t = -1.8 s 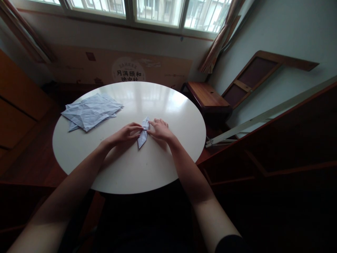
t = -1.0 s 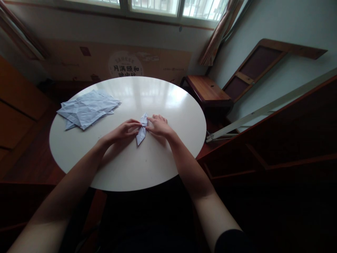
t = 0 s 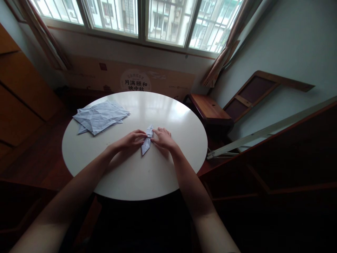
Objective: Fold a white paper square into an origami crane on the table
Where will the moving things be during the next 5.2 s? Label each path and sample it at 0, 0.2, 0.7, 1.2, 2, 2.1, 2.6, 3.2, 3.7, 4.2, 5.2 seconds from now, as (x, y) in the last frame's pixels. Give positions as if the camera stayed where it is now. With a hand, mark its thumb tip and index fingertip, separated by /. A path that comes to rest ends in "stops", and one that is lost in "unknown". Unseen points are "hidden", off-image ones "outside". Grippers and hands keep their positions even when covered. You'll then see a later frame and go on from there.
partly folded white origami paper: (147, 141) (148, 141) (148, 140) (148, 140) (148, 140) (147, 140) (147, 140) (147, 139) (148, 134) (144, 130) (149, 139)
left hand: (145, 142)/(149, 137) (145, 142)/(149, 137) (145, 142)/(149, 138) (145, 142)/(149, 138) (145, 142)/(149, 137) (145, 142)/(149, 138) (145, 142)/(150, 138) (146, 142)/(150, 137) (146, 138)/(149, 129) (144, 129)/(140, 127) (144, 141)/(149, 138)

